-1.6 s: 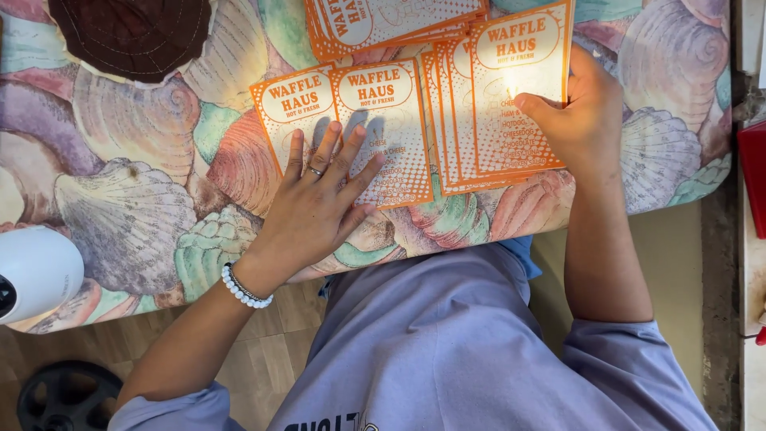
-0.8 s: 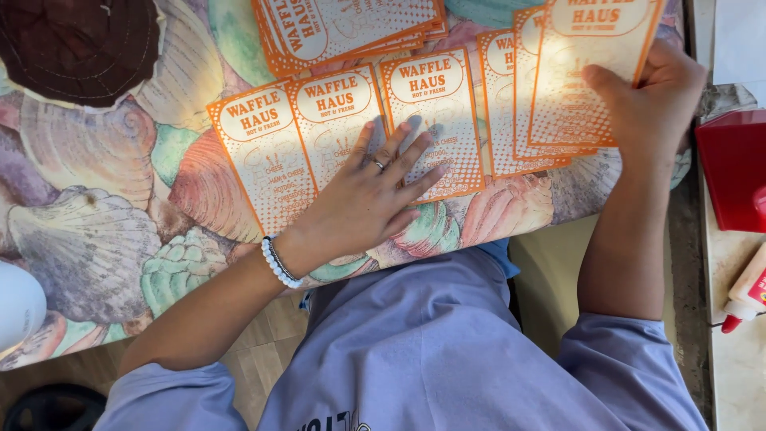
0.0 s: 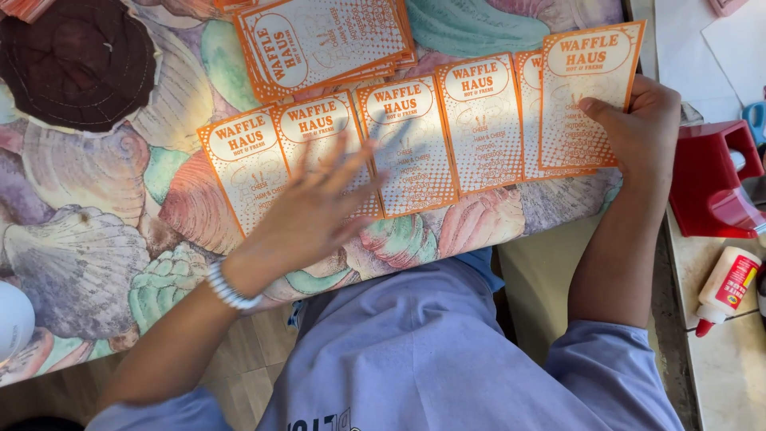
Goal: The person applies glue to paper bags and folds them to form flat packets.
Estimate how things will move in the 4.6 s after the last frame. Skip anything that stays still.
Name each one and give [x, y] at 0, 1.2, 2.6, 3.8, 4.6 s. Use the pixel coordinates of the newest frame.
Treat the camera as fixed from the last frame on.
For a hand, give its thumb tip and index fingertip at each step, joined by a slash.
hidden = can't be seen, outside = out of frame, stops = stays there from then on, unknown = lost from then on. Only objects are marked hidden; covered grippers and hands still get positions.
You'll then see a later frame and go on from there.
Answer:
orange and white Waffle Haus paper bag: [588, 98] [304, 48] [324, 55] stops
orange and white Waffle Haus paper bag: [553, 115] [553, 115] [556, 111] [531, 122] [541, 139]
left hand: [369, 223]/[387, 177] [291, 105]/[185, 21] [473, 203]/[490, 175] [476, 186]/[477, 151] [475, 211]/[487, 179]
right hand: [584, 104]/[590, 87] [359, 79]/outside [576, 165]/[607, 148] [541, 172]/[542, 156] [731, 200]/[734, 196]

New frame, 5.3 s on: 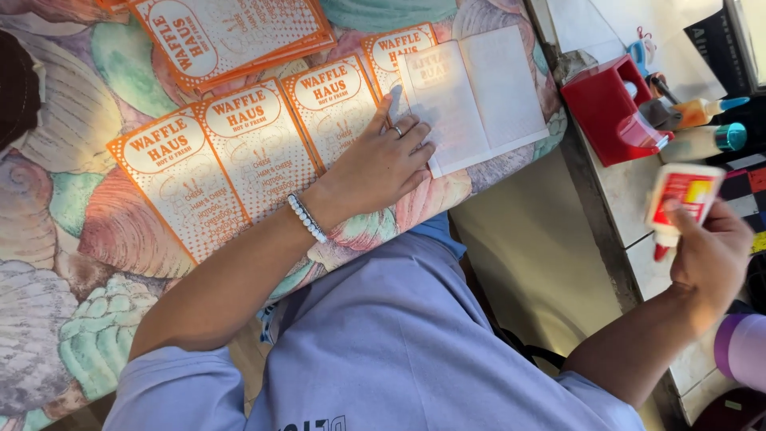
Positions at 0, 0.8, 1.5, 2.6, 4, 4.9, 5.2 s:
orange and white Waffle Haus paper bag: [472, 102] [481, 93] [479, 95] [477, 95] [483, 93] [485, 93] [487, 102]
white glue bottle with red nozzle: [682, 204] [496, 164] [510, 161] [536, 149] [549, 144] [594, 137] [634, 162]
left hand: [427, 172]/[428, 147] [432, 183]/[436, 172] [434, 183]/[433, 169] [437, 182]/[432, 168] [439, 180]/[432, 170] [445, 193]/[441, 171] [436, 146]/[473, 132]
right hand: [668, 198]/[683, 195] [472, 170]/[499, 152] [483, 159]/[506, 157] [516, 143]/[525, 150] [531, 135]/[540, 138] [577, 128]/[584, 131] [614, 152]/[631, 149]

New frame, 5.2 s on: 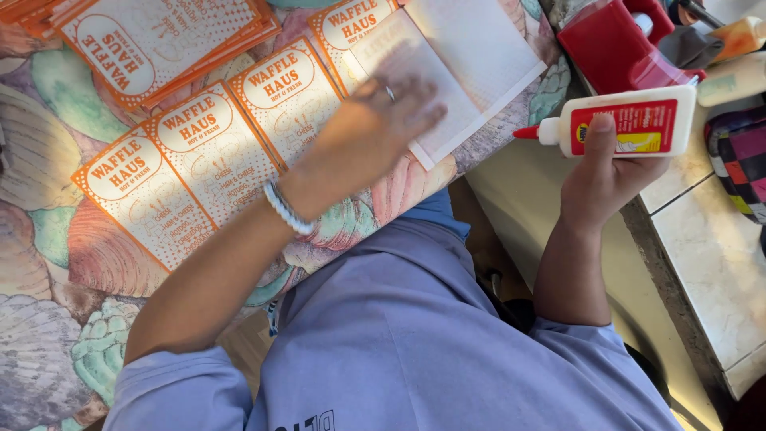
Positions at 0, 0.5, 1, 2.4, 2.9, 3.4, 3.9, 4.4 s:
orange and white Waffle Haus paper bag: [448, 69] [418, 82] [426, 99] [426, 105] [424, 102] [424, 104] [425, 102] [450, 114]
white glue bottle with red nozzle: [621, 125] [563, 134] [454, 176] [506, 150] [539, 133] [559, 118] [564, 115] [712, 156]
left hand: [397, 128]/[437, 107] [424, 144]/[437, 116] [396, 180]/[412, 148] [391, 179]/[412, 146] [392, 179]/[414, 145] [393, 179]/[413, 145] [393, 179]/[413, 145] [414, 102]/[399, 95]
right hand: [602, 111]/[626, 104] [540, 130]/[557, 122] [437, 180]/[463, 155] [489, 148]/[522, 142] [524, 127]/[545, 135] [542, 111]/[563, 118] [551, 102]/[559, 110] [703, 141]/[718, 145]

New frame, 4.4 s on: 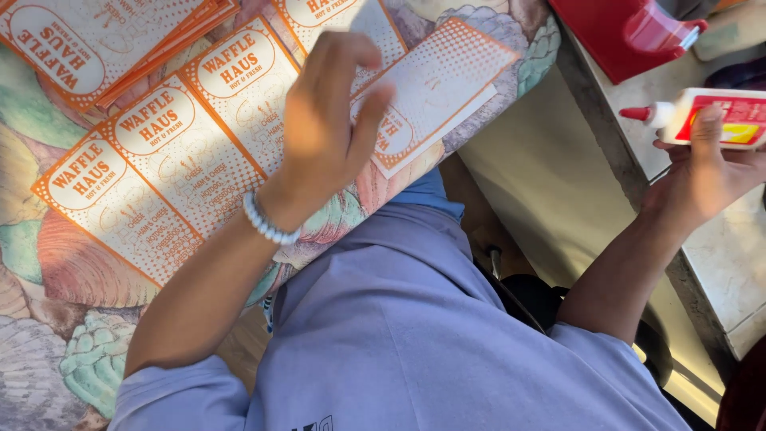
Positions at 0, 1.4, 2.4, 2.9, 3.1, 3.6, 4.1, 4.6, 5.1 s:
orange and white Waffle Haus paper bag: [433, 96] [379, 173] [306, 200] [340, 195] [320, 187] [346, 177] [355, 183] [358, 177] [375, 167]
white glue bottle with red nozzle: [718, 121] [670, 144] stops
left hand: [393, 84]/[377, 78] [322, 169]/[315, 156] [288, 207]/[289, 199] [288, 210]/[242, 149] [285, 171]/[287, 166] [233, 182]/[226, 178] [236, 193]/[230, 188] [250, 192]/[248, 192] [265, 188]/[264, 187]
right hand: [708, 104]/[724, 108] [436, 136]/[549, 36] [310, 192]/[318, 174] [357, 177]/[353, 35] [371, 172]/[361, 109] [447, 116]/outside [450, 112]/outside [460, 104]/outside [493, 90]/outside

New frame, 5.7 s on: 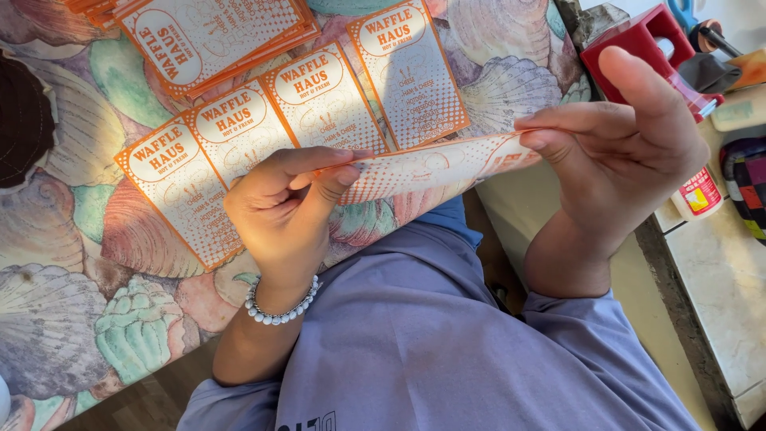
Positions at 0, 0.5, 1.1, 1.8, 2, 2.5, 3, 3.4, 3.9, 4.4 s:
orange and white Waffle Haus paper bag: [437, 165] [449, 190] [446, 187] [474, 175] [475, 183] [475, 180] [481, 177] [472, 184] [489, 167] [533, 89]
left hand: [348, 163]/[344, 164] [358, 177]/[347, 168] [354, 175]/[345, 170] [427, 211]/[448, 174] [442, 221]/[450, 179] [436, 228]/[445, 178] [437, 230]/[442, 178] [435, 220]/[446, 173] [450, 226]/[458, 178] [430, 149]/[419, 128]
right hand: [524, 128]/[617, 50] [538, 133]/[638, 61] [534, 133]/[625, 67] [512, 129]/[508, 123] [513, 128]/[505, 128] [505, 164]/[492, 132] [578, 137]/[567, 118] [474, 177]/[455, 141] [510, 204]/[546, 169] [569, 81]/[563, 34]

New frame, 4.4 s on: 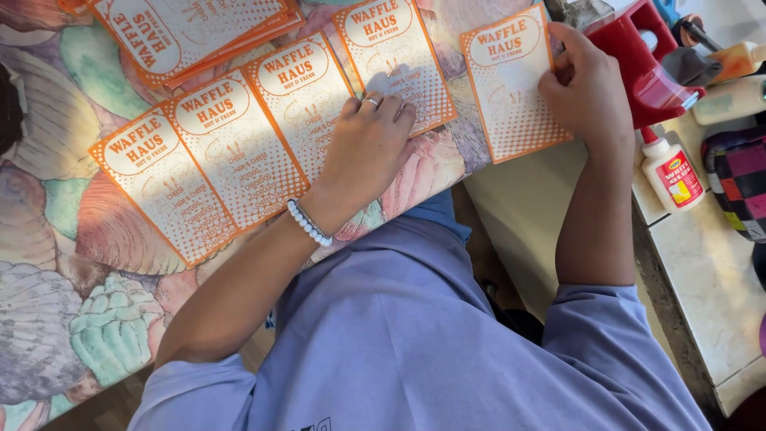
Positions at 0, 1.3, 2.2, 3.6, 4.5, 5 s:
orange and white Waffle Haus paper bag: [518, 84] [503, 61] [503, 61] [503, 61] [503, 61] hidden
orange and white Waffle Haus paper bag: [395, 67] [409, 59] [460, 88] [449, 70] [443, 93] [448, 81]
white glue bottle with red nozzle: [671, 174] [671, 174] [671, 174] [676, 155] outside [591, 217]
left hand: [417, 144]/[405, 122] [409, 126]/[402, 118] [410, 149]/[429, 124] [405, 152]/[422, 117] [415, 169]/[453, 140] [420, 163]/[459, 131]
right hand: [553, 76]/[548, 29] [458, 88]/[481, 46] [551, 110]/[575, 68] [669, 175]/[695, 159] outside [567, 220]/[596, 196]

